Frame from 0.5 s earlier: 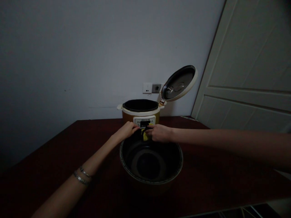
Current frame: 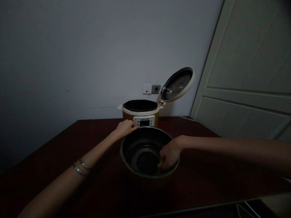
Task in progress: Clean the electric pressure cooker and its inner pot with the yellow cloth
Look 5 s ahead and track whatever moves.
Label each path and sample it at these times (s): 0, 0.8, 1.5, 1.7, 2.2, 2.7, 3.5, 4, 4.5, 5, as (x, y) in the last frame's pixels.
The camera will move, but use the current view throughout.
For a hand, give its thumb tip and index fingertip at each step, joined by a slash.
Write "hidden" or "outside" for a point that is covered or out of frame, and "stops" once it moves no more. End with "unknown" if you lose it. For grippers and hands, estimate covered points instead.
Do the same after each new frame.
yellow cloth: (161, 165) (157, 169) (170, 158) (148, 172) (160, 150) (160, 143) (170, 158) (157, 138) (161, 147) (160, 142)
left hand: (138, 126)/(134, 129) (134, 169)/(131, 171) (130, 167)/(131, 170) (130, 169)/(130, 171) (132, 168)/(131, 171) (134, 169)/(131, 172) (134, 167)/(132, 170) (142, 165)/(137, 161) (154, 157)/(153, 160) (153, 145)/(151, 150)
right hand: (162, 172)/(170, 171) (157, 171)/(163, 170) (172, 157)/(171, 159) (145, 170)/(144, 179) (167, 152)/(167, 154) (167, 153)/(167, 150) (161, 155)/(170, 154) (163, 146)/(161, 144) unknown

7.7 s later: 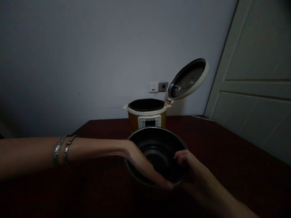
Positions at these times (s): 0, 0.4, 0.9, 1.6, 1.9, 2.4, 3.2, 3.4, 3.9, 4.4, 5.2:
yellow cloth: hidden hidden hidden (168, 180) (158, 175) (143, 172) (166, 150) (154, 144) (167, 152) hidden hidden
left hand: (169, 187)/(170, 189) (145, 167)/(137, 170) (142, 162)/(137, 162) (150, 147)/(151, 153) unknown
right hand: (180, 178)/(177, 168) (179, 179)/(176, 172) (178, 178)/(179, 183) (173, 190)/(159, 165) (156, 174)/(155, 171) (133, 167)/(138, 166) (166, 166)/(172, 161) (166, 156)/(166, 156) (168, 178)/(173, 171) (149, 184)/(146, 189) (166, 179)/(172, 184)

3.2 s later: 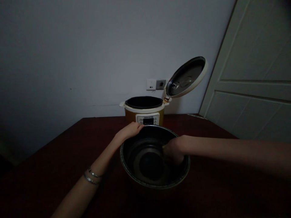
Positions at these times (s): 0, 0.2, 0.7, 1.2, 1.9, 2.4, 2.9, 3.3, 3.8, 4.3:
yellow cloth: (165, 148) (152, 142) (165, 150) hidden hidden (167, 180) (154, 132) (165, 143) (131, 154) hidden
right hand: (165, 164)/(171, 159) (164, 154)/(165, 154) (166, 176)/(172, 169) (148, 184)/(144, 189) (166, 178)/(172, 182) (149, 171)/(165, 185) (164, 137)/(163, 141) (176, 159)/(173, 157) (131, 146)/(126, 153) (163, 168)/(179, 166)

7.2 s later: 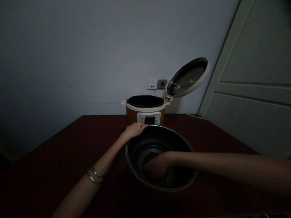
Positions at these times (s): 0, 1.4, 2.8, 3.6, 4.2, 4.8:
yellow cloth: hidden (168, 148) hidden hidden (184, 180) (168, 143)
left hand: (147, 125)/(144, 129) (144, 120)/(142, 129) (146, 130)/(150, 126) stops

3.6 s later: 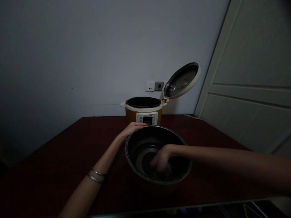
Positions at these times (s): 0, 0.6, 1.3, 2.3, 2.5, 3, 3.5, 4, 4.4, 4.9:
yellow cloth: hidden (176, 168) (164, 140) (160, 167) (166, 145) (144, 136) (140, 138) (135, 140) (132, 142) (174, 136)
left hand: (145, 128)/(148, 125) (144, 128)/(148, 125) (144, 128)/(148, 125) (144, 126)/(147, 125) (144, 127)/(147, 125) (144, 127)/(147, 125) (143, 127)/(146, 125) (142, 120)/(146, 126) (139, 119)/(145, 126) (145, 129)/(146, 127)
right hand: (163, 174)/(164, 180) (175, 166)/(173, 177) (166, 151)/(166, 153) (158, 166)/(155, 168) (175, 148)/(173, 149) (152, 140)/(152, 141) unknown

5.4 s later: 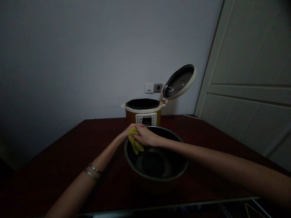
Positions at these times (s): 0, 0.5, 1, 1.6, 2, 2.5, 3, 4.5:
yellow cloth: (135, 140) (166, 166) (140, 144) (145, 168) (143, 135) (150, 165) (155, 134) hidden
right hand: (132, 139)/(133, 136) (171, 176)/(165, 175) (149, 144)/(149, 146) (150, 171)/(149, 174) (142, 133)/(140, 132) (148, 167)/(142, 167) (152, 145)/(152, 148) (150, 173)/(148, 175)

